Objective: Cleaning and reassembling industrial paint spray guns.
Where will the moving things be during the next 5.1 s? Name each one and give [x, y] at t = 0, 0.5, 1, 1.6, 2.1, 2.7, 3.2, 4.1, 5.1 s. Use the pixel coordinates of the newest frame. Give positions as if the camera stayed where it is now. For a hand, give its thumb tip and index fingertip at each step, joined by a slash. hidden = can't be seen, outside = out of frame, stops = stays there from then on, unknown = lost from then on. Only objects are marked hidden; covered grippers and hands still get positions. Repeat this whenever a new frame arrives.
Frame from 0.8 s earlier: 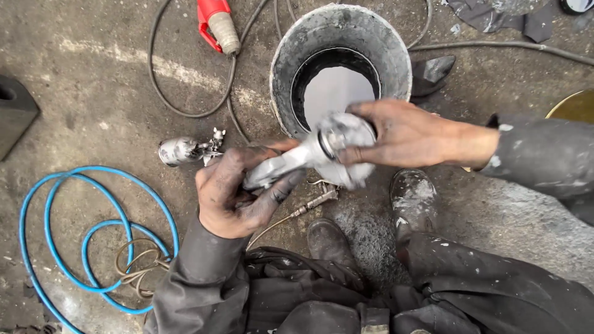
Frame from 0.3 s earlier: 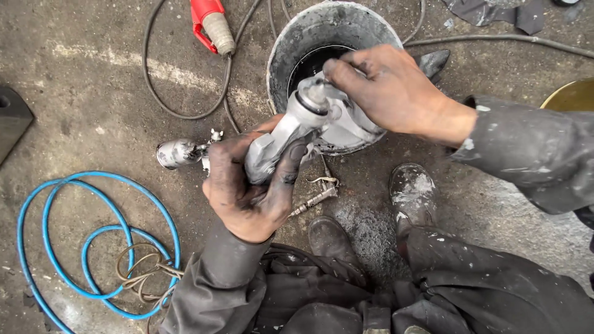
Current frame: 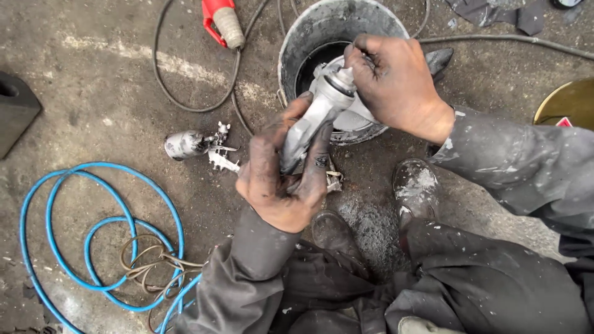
paint-coated spray gun with cup lid and suction tube: [320, 109] [329, 104] [339, 102] [304, 111] [297, 114] [306, 96] [320, 100] [348, 115] [357, 137]
flat brass-coloured spray gun wrenches: hidden hidden hidden hidden hidden [471, 137] [460, 133] [488, 158] [411, 158]
left hand: [321, 136]/[290, 122] [336, 136]/[300, 136] [348, 125]/[304, 103] [276, 117]/[276, 105] [262, 114]/[266, 117] [293, 98]/[293, 83] [314, 130]/[300, 83] [343, 130]/[333, 115] [353, 164]/[348, 133]
right hand: [351, 53]/[353, 67] [363, 26]/[369, 48] [379, 19]/[378, 28] [352, 56]/outside [353, 131]/[336, 41] [467, 152]/[486, 134] [467, 152]/[481, 137] [519, 188]/[501, 180] [445, 174]/[455, 177]

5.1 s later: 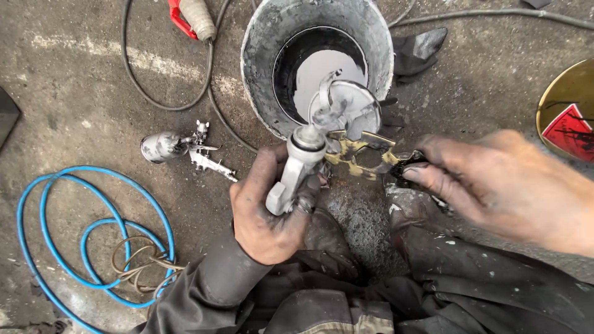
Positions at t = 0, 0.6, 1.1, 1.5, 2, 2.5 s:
paint-coated spray gun with cup lid and suction tube: [314, 153] [302, 143] [313, 156] [316, 158] [309, 144] [283, 141]
flat brass-coloured spray gun wrenches: [385, 162] [382, 158] [386, 165] [395, 167] [404, 177] [460, 135]
left hand: [312, 183]/[302, 151] [304, 176]/[291, 150] [304, 195]/[298, 161] [309, 197]/[308, 160] [317, 179]/[299, 161] [273, 155]/[265, 130]
right hand: [421, 180]/[433, 181] [411, 186]/[417, 181] [429, 193]/[433, 185] [437, 188]/[440, 185] [432, 175]/[417, 190] [482, 150]/[462, 136]

